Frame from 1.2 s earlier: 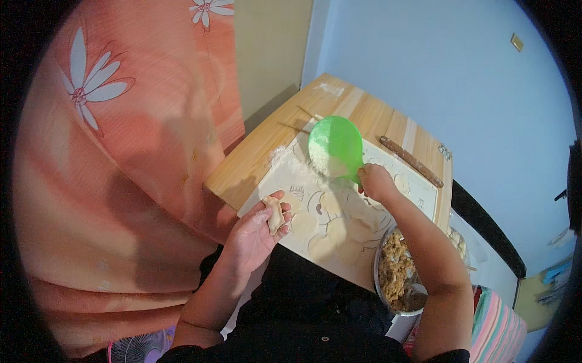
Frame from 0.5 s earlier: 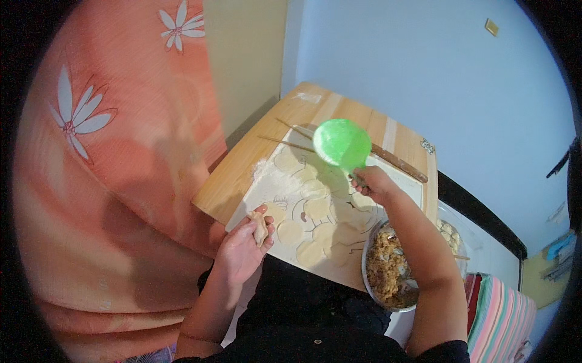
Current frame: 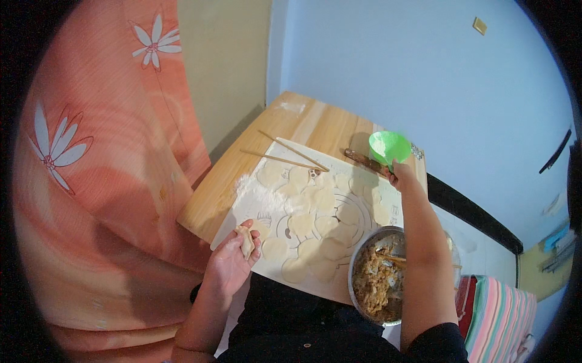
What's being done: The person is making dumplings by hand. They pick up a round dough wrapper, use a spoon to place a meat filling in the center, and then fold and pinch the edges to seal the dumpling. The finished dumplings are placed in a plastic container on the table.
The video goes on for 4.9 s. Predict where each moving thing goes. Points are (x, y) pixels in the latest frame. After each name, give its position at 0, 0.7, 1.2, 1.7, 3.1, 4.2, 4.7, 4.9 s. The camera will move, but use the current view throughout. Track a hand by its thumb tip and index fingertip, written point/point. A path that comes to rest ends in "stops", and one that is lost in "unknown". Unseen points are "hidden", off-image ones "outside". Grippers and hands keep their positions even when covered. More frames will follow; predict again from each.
handmade dumpling: (246, 241) (256, 218) (299, 230) (316, 232) (315, 233) (323, 230) (333, 234) (338, 242)
left hand: (238, 234)/(250, 222) (252, 220)/(256, 207) (296, 229)/(307, 220) (314, 230)/(320, 214) (314, 230)/(318, 216) (325, 237)/(326, 216) (334, 241)/(337, 223) (334, 238)/(341, 227)
right hand: (394, 157)/(387, 165) (276, 202)/(273, 198) (303, 211)/(302, 210) (324, 221)/(323, 216) (324, 229)/(323, 220) (336, 232)/(340, 214) (345, 239)/(348, 217) (348, 244)/(349, 223)

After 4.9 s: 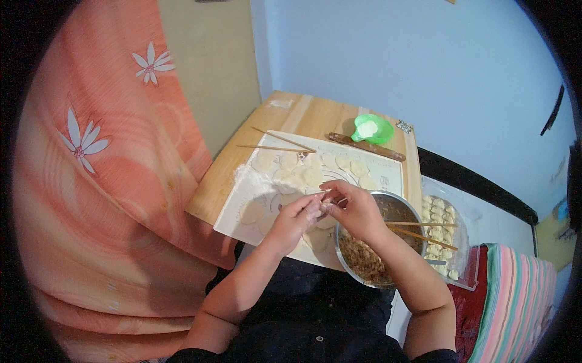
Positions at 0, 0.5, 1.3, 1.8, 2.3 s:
handmade dumpling: (320, 206) (329, 219) (473, 239) hidden hidden
left hand: (316, 203)/(324, 194) (319, 191)/(340, 199) (342, 199)/(355, 200) (333, 200)/(337, 197) (332, 200)/(336, 195)
right hand: (328, 206)/(327, 186) (336, 230)/(328, 203) (468, 244)/(469, 236) (451, 265)/(451, 260) (447, 265)/(447, 261)

